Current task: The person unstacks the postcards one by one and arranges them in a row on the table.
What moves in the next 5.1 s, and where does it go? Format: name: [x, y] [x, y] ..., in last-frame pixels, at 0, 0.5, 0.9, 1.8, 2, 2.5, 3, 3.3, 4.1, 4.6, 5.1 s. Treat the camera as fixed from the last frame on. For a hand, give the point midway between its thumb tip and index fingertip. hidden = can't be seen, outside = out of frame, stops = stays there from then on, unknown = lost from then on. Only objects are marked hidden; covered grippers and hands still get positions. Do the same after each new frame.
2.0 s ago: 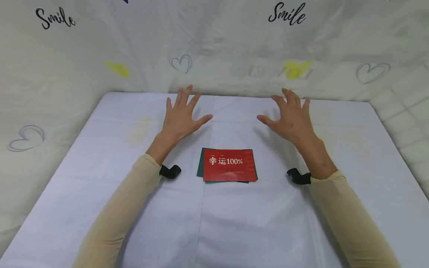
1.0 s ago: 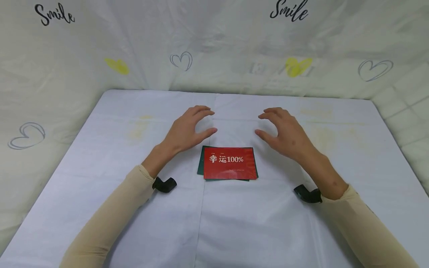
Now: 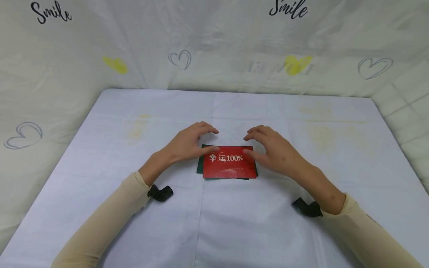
red postcard with 100% text: [229, 162] [229, 162] [229, 162] [229, 159] [228, 157] [228, 156] [226, 150] [223, 146] [217, 135] [216, 133] [215, 124]
left hand: [223, 142] [225, 151] [225, 157] [226, 161] [226, 160] [226, 158] [223, 153] [220, 149] [213, 137] [212, 136] [207, 128]
right hand: [251, 148] [244, 161] [242, 167] [241, 163] [242, 161] [242, 160] [240, 155] [241, 148] [243, 132] [241, 128] [243, 121]

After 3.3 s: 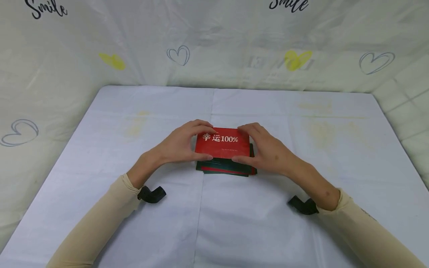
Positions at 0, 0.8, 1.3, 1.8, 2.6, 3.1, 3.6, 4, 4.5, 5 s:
red postcard with 100% text: [223, 143] [217, 131] [215, 130] [215, 121] [207, 114] [202, 112] [193, 112] [190, 112] [183, 111] [175, 111]
left hand: [219, 146] [213, 134] [211, 133] [206, 125] [193, 116] [188, 113] [179, 112] [176, 112] [170, 112] [162, 112]
right hand: [241, 145] [243, 129] [241, 125] [242, 118] [236, 115] [230, 114] [222, 116] [218, 116] [210, 114] [202, 117]

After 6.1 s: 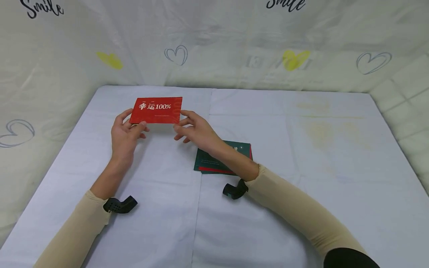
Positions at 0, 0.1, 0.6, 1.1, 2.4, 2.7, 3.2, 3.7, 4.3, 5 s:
red postcard with 100% text: [156, 110] [155, 110] [148, 111] [140, 113] [123, 119] [119, 119] [117, 120] [114, 120] [109, 120] [106, 122]
left hand: [143, 114] [141, 114] [134, 115] [125, 115] [109, 120] [105, 121] [100, 122] [96, 122] [92, 124] [91, 127]
right hand: [181, 117] [180, 119] [174, 122] [166, 125] [146, 134] [141, 133] [139, 132] [135, 132] [129, 133] [125, 134]

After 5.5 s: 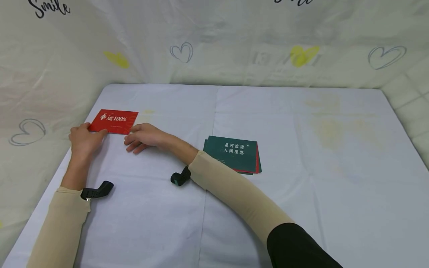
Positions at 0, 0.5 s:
left hand: [99, 128] [102, 117]

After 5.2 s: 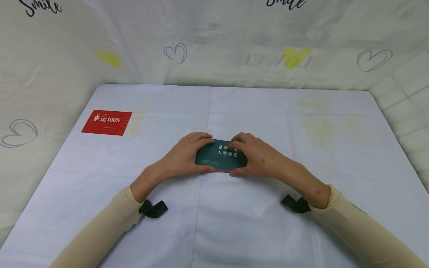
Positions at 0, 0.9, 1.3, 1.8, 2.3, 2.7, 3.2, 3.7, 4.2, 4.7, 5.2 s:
green postcard with white text: [222, 155] [223, 151] [224, 151] [224, 151] [226, 146] [224, 141] [222, 136] [219, 127] [214, 122] [208, 119] [199, 118]
left hand: [220, 156] [220, 153] [221, 154] [220, 152] [219, 146] [215, 139] [213, 136] [208, 129] [201, 124] [195, 122] [186, 122]
right hand: [234, 163] [236, 156] [237, 155] [237, 154] [239, 146] [239, 137] [250, 122] [247, 121] [242, 118] [238, 119] [228, 120]

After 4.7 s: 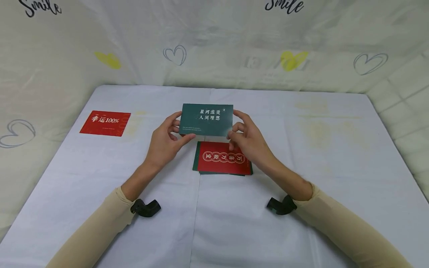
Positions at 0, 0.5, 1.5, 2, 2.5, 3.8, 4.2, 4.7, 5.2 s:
green postcard with white text: [206, 120] [198, 119] [183, 117] [175, 117] [167, 121] [155, 124] [153, 123] [149, 124] [149, 125]
left hand: [194, 124] [185, 123] [170, 123] [161, 122] [153, 127] [142, 128] [139, 128] [137, 130] [136, 131]
right hand: [236, 120] [227, 122] [211, 123] [201, 124] [192, 129] [179, 133] [177, 132] [173, 133] [172, 133]

